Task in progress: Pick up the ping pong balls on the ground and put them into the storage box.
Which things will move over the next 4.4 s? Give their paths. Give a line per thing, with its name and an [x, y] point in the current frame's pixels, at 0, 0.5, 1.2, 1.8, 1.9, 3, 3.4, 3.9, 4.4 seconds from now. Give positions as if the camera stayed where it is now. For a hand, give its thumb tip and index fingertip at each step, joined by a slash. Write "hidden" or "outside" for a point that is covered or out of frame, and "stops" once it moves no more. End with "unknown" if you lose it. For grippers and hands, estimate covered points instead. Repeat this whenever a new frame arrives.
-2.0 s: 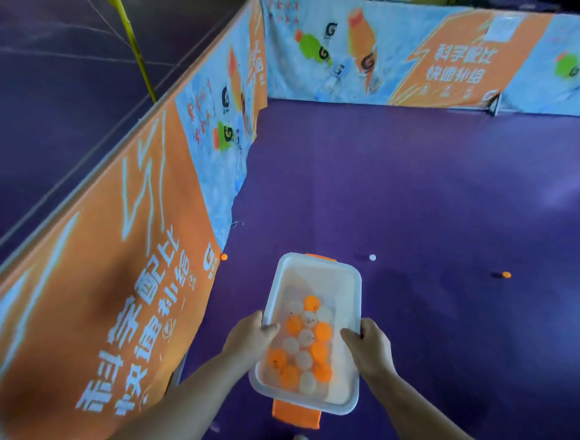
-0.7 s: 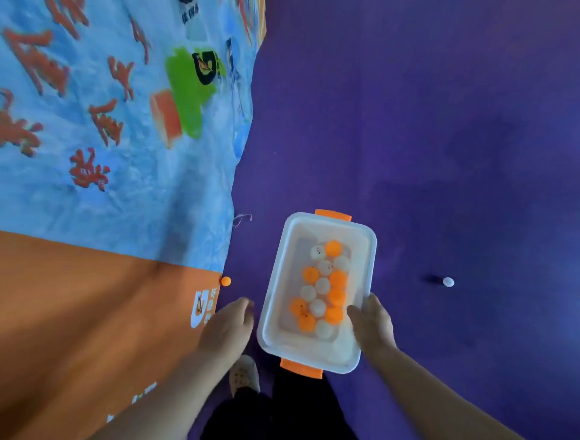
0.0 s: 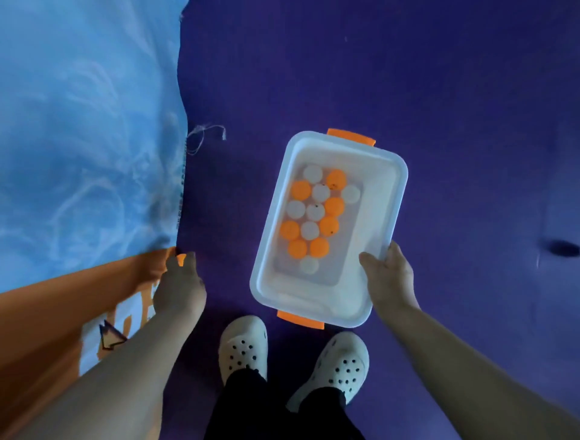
white storage box with orange latches: [329, 229] [343, 237] outside outside outside outside outside hidden hidden
orange ping pong ball: [181, 259] [201, 260] hidden hidden hidden outside outside hidden hidden
right hand: [365, 254]/[366, 253] [381, 263]/[384, 262] outside outside outside outside outside unknown

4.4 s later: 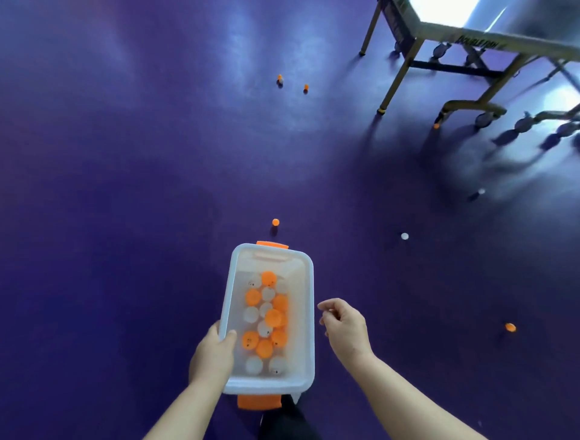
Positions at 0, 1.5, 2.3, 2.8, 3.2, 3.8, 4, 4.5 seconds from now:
white storage box with orange latches: [268, 319] [244, 208] [303, 196] [388, 184] [401, 192] [399, 195] [415, 191] [498, 173]
orange ping pong ball: [274, 318] [250, 201] [308, 187] [394, 175] [408, 187] [407, 192] [423, 188] [509, 172]
white ping pong ball: [254, 365] [246, 223] [303, 210] [385, 197] [397, 205] [394, 207] [408, 201] [481, 182]
orange ping pong ball: [275, 222] [275, 222] [316, 197] [389, 191] [404, 199] [401, 204] [416, 199] [496, 184]
white ping pong ball: [405, 236] [405, 236] [405, 236] [405, 236] [405, 236] [406, 235] [432, 219] [494, 172]
left hand: [231, 327]/[228, 319] [233, 211]/[231, 214] [293, 198]/[293, 198] [376, 180]/[374, 181] [392, 189]/[390, 189] [390, 192]/[389, 193] [405, 186]/[405, 187] [484, 164]/[484, 166]
right hand: [328, 312]/[316, 309] [279, 212]/[275, 214] [315, 195]/[316, 186] [419, 199]/[418, 197] [425, 221]/[422, 222] [408, 231]/[409, 233] [434, 215]/[435, 217] [518, 183]/[525, 180]

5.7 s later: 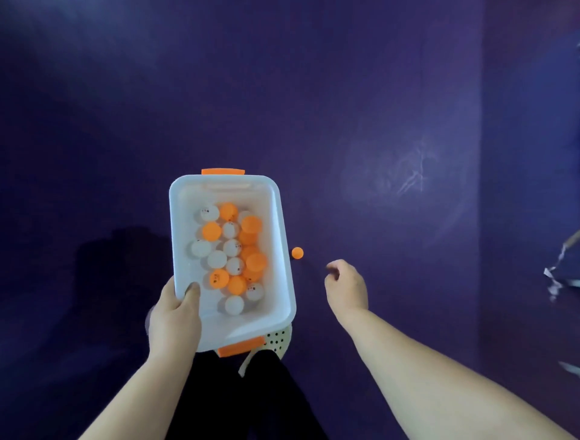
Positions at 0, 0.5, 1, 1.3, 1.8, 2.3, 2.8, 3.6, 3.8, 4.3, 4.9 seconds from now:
white storage box with orange latches: [232, 261] [239, 228] [200, 219] [132, 195] outside outside outside outside outside outside outside
orange ping pong ball: [252, 225] [253, 209] [209, 194] [135, 160] outside outside outside outside outside outside outside
white ping pong ball: [234, 305] [233, 255] [201, 246] [140, 229] outside outside outside outside outside hidden hidden
orange ping pong ball: [256, 262] [251, 233] [215, 219] [150, 191] outside outside outside outside hidden hidden hidden
white ping pong ball: [201, 249] [218, 218] [176, 214] [103, 195] outside outside outside outside outside hidden hidden
orange ping pong ball: [297, 253] [297, 253] [276, 220] [174, 168] outside outside outside outside outside outside outside
left hand: [193, 283]/[197, 275] [212, 242]/[218, 237] [173, 236]/[172, 227] [98, 222]/[99, 210] outside outside outside outside outside outside outside
right hand: [334, 274]/[328, 264] [300, 253]/[304, 243] [270, 220]/[275, 211] [162, 178]/[164, 153] outside outside outside outside outside outside outside

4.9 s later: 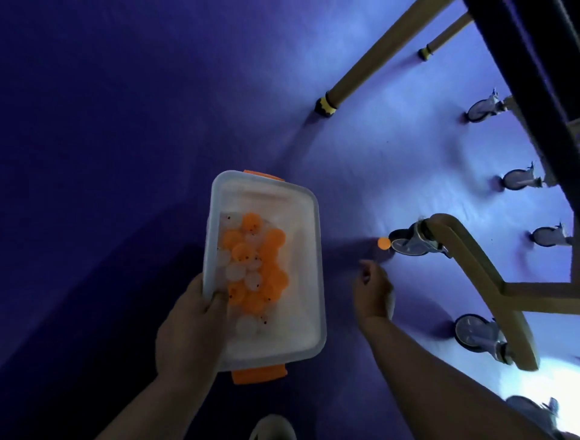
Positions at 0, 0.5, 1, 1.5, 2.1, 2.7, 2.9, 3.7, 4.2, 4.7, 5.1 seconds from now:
white storage box with orange latches: [265, 270] [331, 208] [322, 207] [315, 202] hidden hidden hidden hidden hidden hidden outside
orange ping pong ball: [275, 238] [345, 188] [338, 193] [327, 177] hidden hidden hidden hidden hidden hidden outside
orange ping pong ball: [242, 252] [315, 197] [309, 201] [295, 190] hidden hidden hidden hidden hidden hidden outside
orange ping pong ball: [383, 243] [383, 243] [382, 242] [366, 191] hidden hidden hidden hidden hidden hidden outside
left hand: [219, 280]/[224, 272] [303, 205]/[300, 212] [298, 207]/[291, 211] [280, 205]/[277, 210] unknown
right hand: [363, 273]/[362, 262] [370, 256]/[373, 243] [377, 252]/[378, 242] [362, 191]/[374, 181] unknown

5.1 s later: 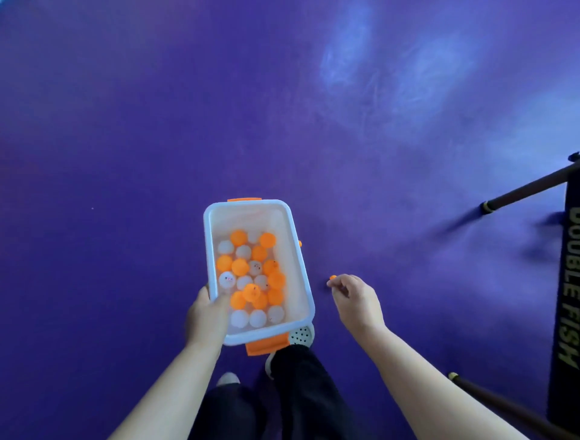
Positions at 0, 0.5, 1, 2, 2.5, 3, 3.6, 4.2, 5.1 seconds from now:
white storage box with orange latches: [257, 271] [270, 224] [262, 234] [253, 233] [253, 233] [252, 232] [251, 210] [237, 132] [459, 54]
orange ping pong ball: [267, 240] [279, 206] [272, 222] [260, 221] [260, 220] [258, 219] [257, 190] hidden hidden
orange ping pong ball: [240, 267] [264, 219] [260, 232] [248, 231] [247, 230] [246, 229] [241, 202] hidden hidden
orange ping pong ball: [252, 292] [271, 232] [265, 243] [253, 241] [253, 240] [251, 239] [248, 214] [228, 143] [440, 65]
orange ping pong ball: [333, 279] [333, 279] [333, 281] [244, 247] [243, 247] [242, 246] [235, 224] [208, 159] [397, 78]
white ping pong ball: [296, 254] [296, 254] [296, 254] [294, 253] [261, 237] [254, 230] [258, 197] [252, 115] [491, 43]
orange ping pong ball: [300, 243] [300, 243] [300, 243] [300, 243] [300, 243] [291, 248] [249, 201] hidden hidden
left hand: [226, 281]/[227, 295] [254, 232]/[255, 235] [250, 243]/[250, 243] [240, 242]/[241, 241] [240, 241]/[241, 238] [239, 240]/[240, 237] [232, 216]/[233, 218] [200, 130]/[202, 138] [416, 38]/[417, 42]
right hand: [339, 286]/[328, 285] [327, 270]/[326, 267] [323, 284]/[326, 279] [289, 251]/[297, 253] [257, 239]/[264, 232] [288, 249]/[289, 244] [268, 202]/[273, 194] [271, 136]/[279, 132] [497, 79]/[503, 74]

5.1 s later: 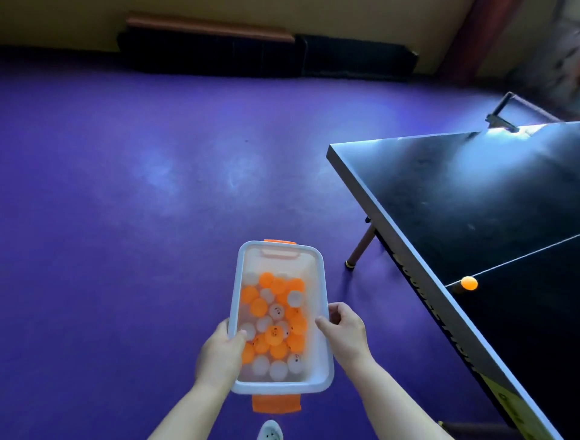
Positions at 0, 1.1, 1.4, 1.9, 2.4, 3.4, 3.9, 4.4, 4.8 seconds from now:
white storage box with orange latches: [281, 317] [407, 209] [430, 208] [477, 201] [511, 212] [353, 106] [313, 79] [316, 56] [331, 51]
orange ping pong ball: [274, 335] [397, 215] [420, 214] [468, 206] [500, 216] [347, 111] [310, 85] [314, 60] [328, 54]
orange ping pong ball: [246, 353] [374, 211] [398, 208] [446, 201] [477, 209] hidden hidden hidden hidden
white ping pong ball: [295, 298] [426, 207] [448, 208] [495, 203] [533, 215] [366, 102] [321, 76] [323, 54] [338, 49]
orange ping pong ball: [469, 283] [469, 283] [469, 283] [472, 284] [550, 199] [328, 125] [298, 99] [304, 72] [318, 64]
left hand: [241, 329]/[242, 319] [381, 197]/[382, 200] [406, 195]/[406, 197] [454, 190]/[454, 191] [488, 196]/[488, 199] [335, 101]/[337, 102] [299, 81]/[300, 81] [304, 55]/[304, 57] [320, 49]/[321, 51]
right hand: [317, 319]/[319, 315] [451, 253]/[449, 249] [472, 260]/[477, 259] [480, 275]/[475, 269] [558, 193]/[570, 185] [368, 115]/[371, 113] [326, 87]/[326, 83] [328, 61]/[327, 58] [340, 56]/[340, 54]

